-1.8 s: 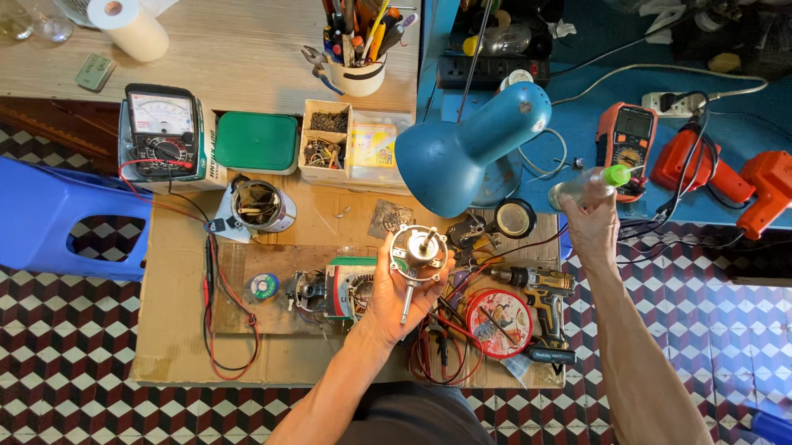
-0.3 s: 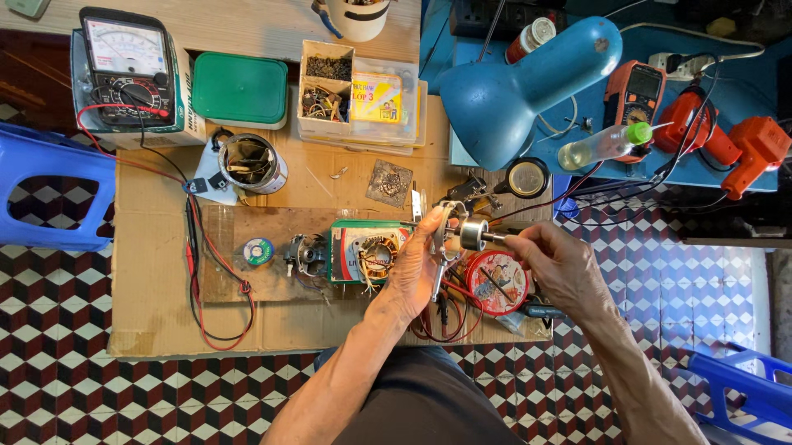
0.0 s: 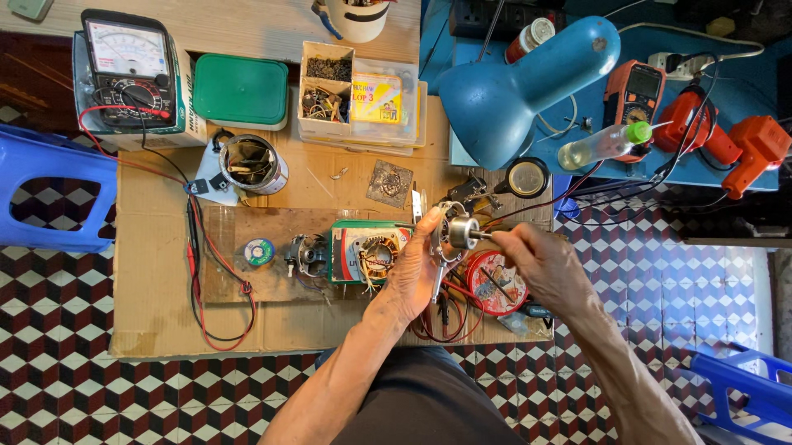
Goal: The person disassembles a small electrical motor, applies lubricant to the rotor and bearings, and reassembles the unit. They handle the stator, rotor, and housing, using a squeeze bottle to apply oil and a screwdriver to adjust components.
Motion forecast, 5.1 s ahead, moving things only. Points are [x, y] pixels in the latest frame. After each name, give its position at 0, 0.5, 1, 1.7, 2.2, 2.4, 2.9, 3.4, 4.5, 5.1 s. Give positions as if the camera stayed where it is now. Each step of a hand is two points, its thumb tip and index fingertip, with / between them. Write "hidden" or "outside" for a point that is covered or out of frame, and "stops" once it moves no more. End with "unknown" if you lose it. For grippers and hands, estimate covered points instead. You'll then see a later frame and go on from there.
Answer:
clear oil squeeze bottle with green cap: [603, 145] [603, 145] [603, 145] [603, 145] [627, 149] [635, 159] [498, 304] [484, 303] [511, 292] [608, 157]
metal motor end housing with side pin: [445, 235] [441, 234] [437, 235] [298, 250] [339, 244] [365, 242] [406, 230] [405, 231] [407, 231] [386, 244]
cylindrical rotor with steel shaft: [463, 232] [454, 230] [451, 231] [307, 242] [348, 236] [372, 236] [416, 220] [416, 223] [416, 223] [394, 238]
left hand: [433, 214]/[448, 217] [425, 215]/[444, 215] [422, 216]/[440, 215] [258, 246]/[295, 231] [305, 239]/[335, 225] [333, 234]/[357, 226] [386, 220]/[393, 222] [389, 221]/[402, 223] [386, 222]/[400, 214] [349, 246]/[364, 230]
right hand: [502, 240]/[506, 260] [494, 227]/[499, 254] [505, 213]/[501, 263] [532, 230]/[531, 230] [580, 157]/[637, 145] [591, 153]/[623, 143] [461, 297]/[464, 284] [459, 288]/[462, 289] [483, 280]/[482, 268] [581, 159]/[617, 146]

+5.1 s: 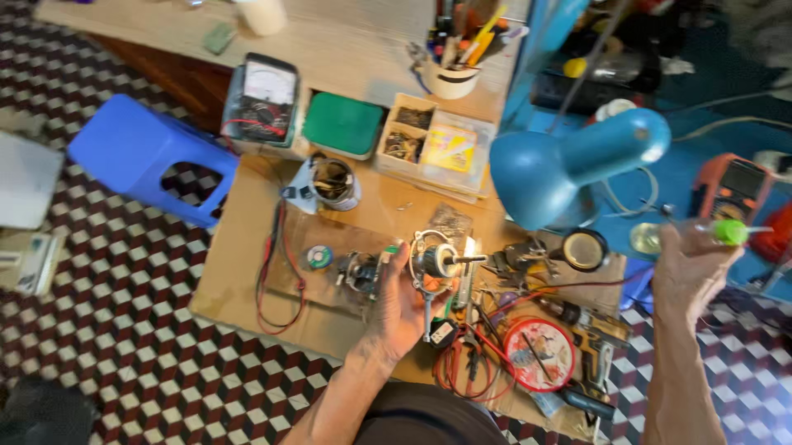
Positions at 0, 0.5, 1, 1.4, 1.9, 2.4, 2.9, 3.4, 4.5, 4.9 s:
clear oil squeeze bottle with green cap: [687, 236] [658, 230] stops
metal motor end housing with side pin: [432, 263] [275, 242] [234, 224] [221, 245] [243, 241] [290, 248] [313, 261] [333, 278] [336, 274] [319, 275]
cylindrical rotor with steel shaft: [441, 260] [280, 234] [241, 219] [228, 241] [252, 239] [297, 246] [322, 259] [345, 280] [345, 280] [329, 280]
square stator with copper windings: [423, 285] [423, 285] [423, 285] [423, 285] [423, 285] [423, 285] [431, 290] [398, 294] [378, 287] [366, 286]
dark metal motor end cover with gearbox: [360, 272] [360, 272] [360, 272] [355, 263] [335, 251] stops
left hand: [399, 254]/[417, 247] [234, 233]/[282, 219] [196, 211]/[255, 212] [182, 232]/[234, 231] [207, 226]/[251, 226] [259, 236]/[295, 237] [289, 247]/[323, 244] [317, 263]/[352, 257] [327, 271]/[361, 258] [305, 266]/[358, 259]
right hand: [666, 238]/[714, 234] [584, 308]/[622, 300] [324, 312]/[328, 295] [351, 270]/[362, 242] [320, 264]/[337, 245] [385, 288]/[442, 257] [395, 293]/[443, 269] [357, 302]/[415, 269] [333, 300]/[382, 261] [346, 289]/[383, 264]

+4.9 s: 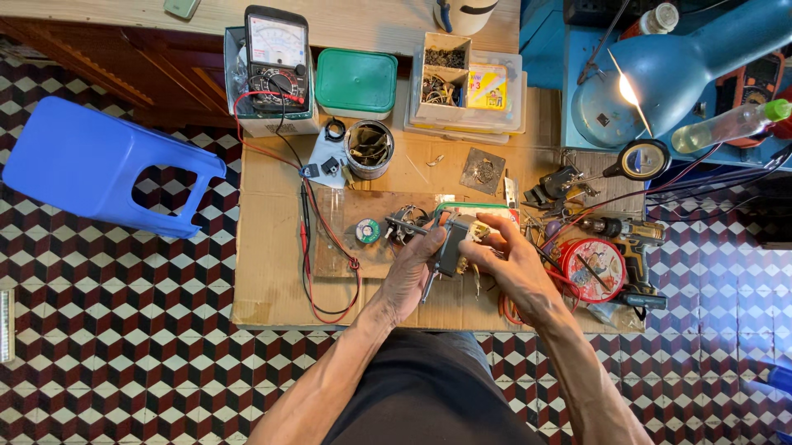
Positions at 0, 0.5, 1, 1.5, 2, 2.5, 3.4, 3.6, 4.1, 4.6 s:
metal motor end housing with side pin: [434, 241] [446, 241] [450, 236] [453, 241] [455, 251] [491, 250] [566, 203] stops
cylindrical rotor with steel shaft: [448, 244] [461, 246] [465, 242] [469, 247] [469, 256] [502, 258] [576, 209] stops
square stator with copper windings: [455, 246] [468, 248] [477, 243] [478, 249] [477, 259] [508, 263] [576, 210] stops
left hand: [435, 232]/[458, 218] [449, 243]/[455, 218] [464, 268]/[459, 209] [467, 273]/[460, 210] [447, 249]/[460, 208] [494, 223]/[508, 214] [576, 174]/[560, 173] stops
right hand: [468, 248]/[479, 219] [464, 273]/[483, 217] [476, 273]/[493, 218] [471, 281]/[494, 221] [457, 300]/[496, 219] [480, 298]/[539, 227] [561, 245]/[575, 184] [562, 244]/[583, 179] [559, 241]/[581, 176] [560, 241]/[573, 178]

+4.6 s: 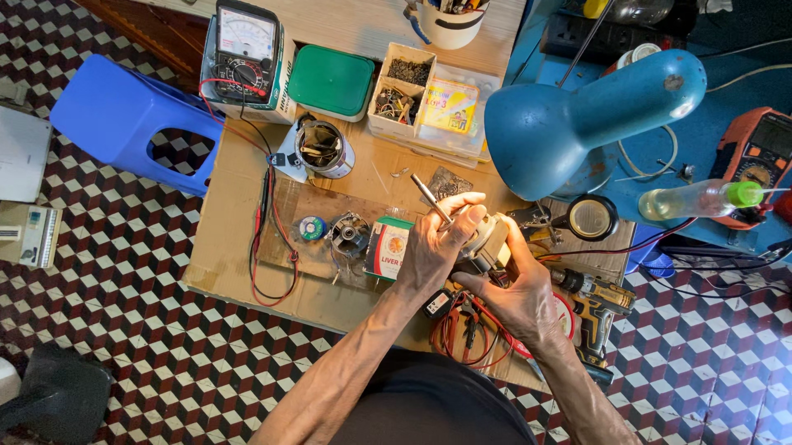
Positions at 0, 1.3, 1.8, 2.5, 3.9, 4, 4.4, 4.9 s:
metal motor end housing with side pin: [471, 237] [448, 256] [458, 276] [481, 279] [490, 273] [485, 273] [464, 271] [459, 284]
cylindrical rotor with steel shaft: [481, 245] [457, 240] [470, 265] [507, 267] [507, 276] [503, 275] [482, 274] [476, 288]
square stator with copper windings: [489, 247] [457, 240] [468, 266] [509, 264] [512, 272] [510, 272] [488, 273] [484, 287]
left hand: [478, 213]/[480, 203] [416, 222]/[459, 225] [428, 242]/[481, 255] [466, 235]/[523, 257] [498, 264]/[525, 281] [498, 273]/[517, 273] [492, 299]/[487, 248] [490, 331]/[472, 249]
right hand: [457, 280]/[496, 214] [531, 254]/[526, 222] [452, 308]/[475, 232] [499, 302]/[520, 242] [510, 318]/[531, 247] [502, 319]/[516, 256] [510, 312]/[545, 239] [482, 314]/[494, 254]

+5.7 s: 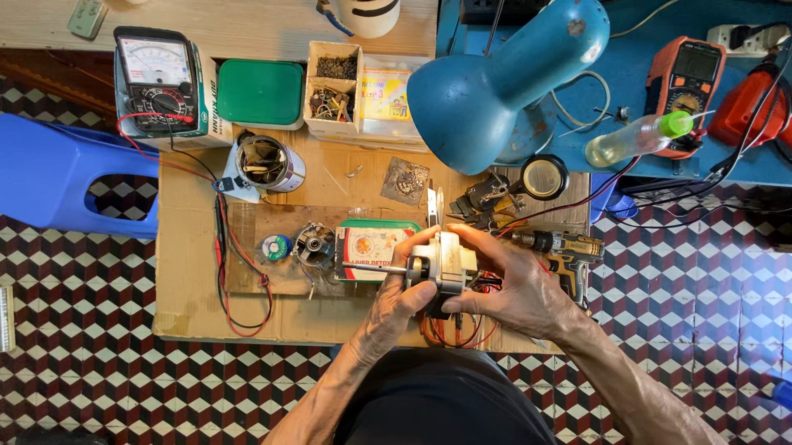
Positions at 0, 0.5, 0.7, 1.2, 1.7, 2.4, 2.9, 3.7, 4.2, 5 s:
metal motor end housing with side pin: [424, 267] [426, 272] [424, 270] [432, 264] [431, 264] [414, 263] [429, 245] [438, 246] [438, 243] [446, 238]
cylindrical rotor with steel shaft: [443, 266] [444, 274] [444, 273] [447, 271] [445, 271] [430, 267] [444, 252] [451, 255] [451, 252] [460, 247]
square stator with copper windings: [450, 263] [451, 271] [451, 270] [454, 268] [453, 268] [437, 266] [450, 253] [460, 257] [461, 254] [467, 249]
left hand: [428, 287]/[431, 233] [430, 281]/[432, 236] [431, 282]/[432, 235] [431, 270]/[431, 234] [429, 261]/[436, 237] [407, 250]/[415, 220] [408, 223]/[433, 214] [432, 236]/[441, 209] [435, 234]/[442, 207] [451, 244]/[457, 203]
right hand: [450, 314]/[452, 230] [448, 311]/[457, 231] [451, 308]/[457, 230] [454, 289]/[456, 233] [454, 280]/[459, 235] [424, 310]/[452, 229] [431, 296]/[473, 218] [441, 301]/[480, 224] [447, 298]/[482, 225] [455, 293]/[483, 214]

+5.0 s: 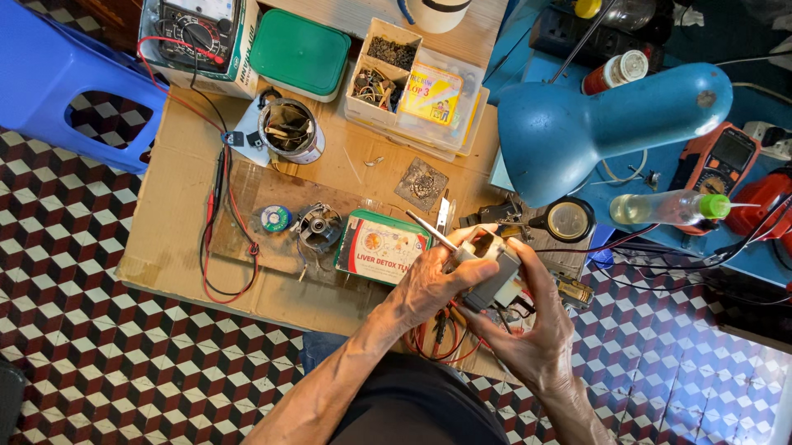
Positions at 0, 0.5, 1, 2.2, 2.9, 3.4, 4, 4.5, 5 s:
metal motor end housing with side pin: [475, 261] [465, 262] [469, 263] [474, 269] [476, 271] [476, 272] [475, 273] [459, 275] [322, 265]
cylindrical rotor with steel shaft: [488, 273] [481, 270] [486, 272] [490, 280] [491, 283] [492, 283] [490, 282] [474, 286] hidden
square stator with copper windings: [493, 277] [487, 270] [493, 274] [499, 281] [501, 284] [500, 285] [497, 284] [481, 287] [323, 250]
left hand: [486, 270]/[489, 228] [473, 260]/[487, 252] [481, 273]/[488, 232] [486, 283]/[487, 242] [485, 286]/[493, 261] [485, 280]/[486, 261] [483, 281]/[488, 262] [473, 287]/[477, 259] [286, 233]/[335, 227]
right hand: [466, 315]/[519, 248] [468, 310]/[509, 231] [469, 318]/[501, 241] [477, 321]/[510, 250] [475, 325]/[511, 254] [475, 321]/[503, 257] [469, 322]/[502, 255] [453, 326]/[483, 257] [314, 289]/[366, 227]

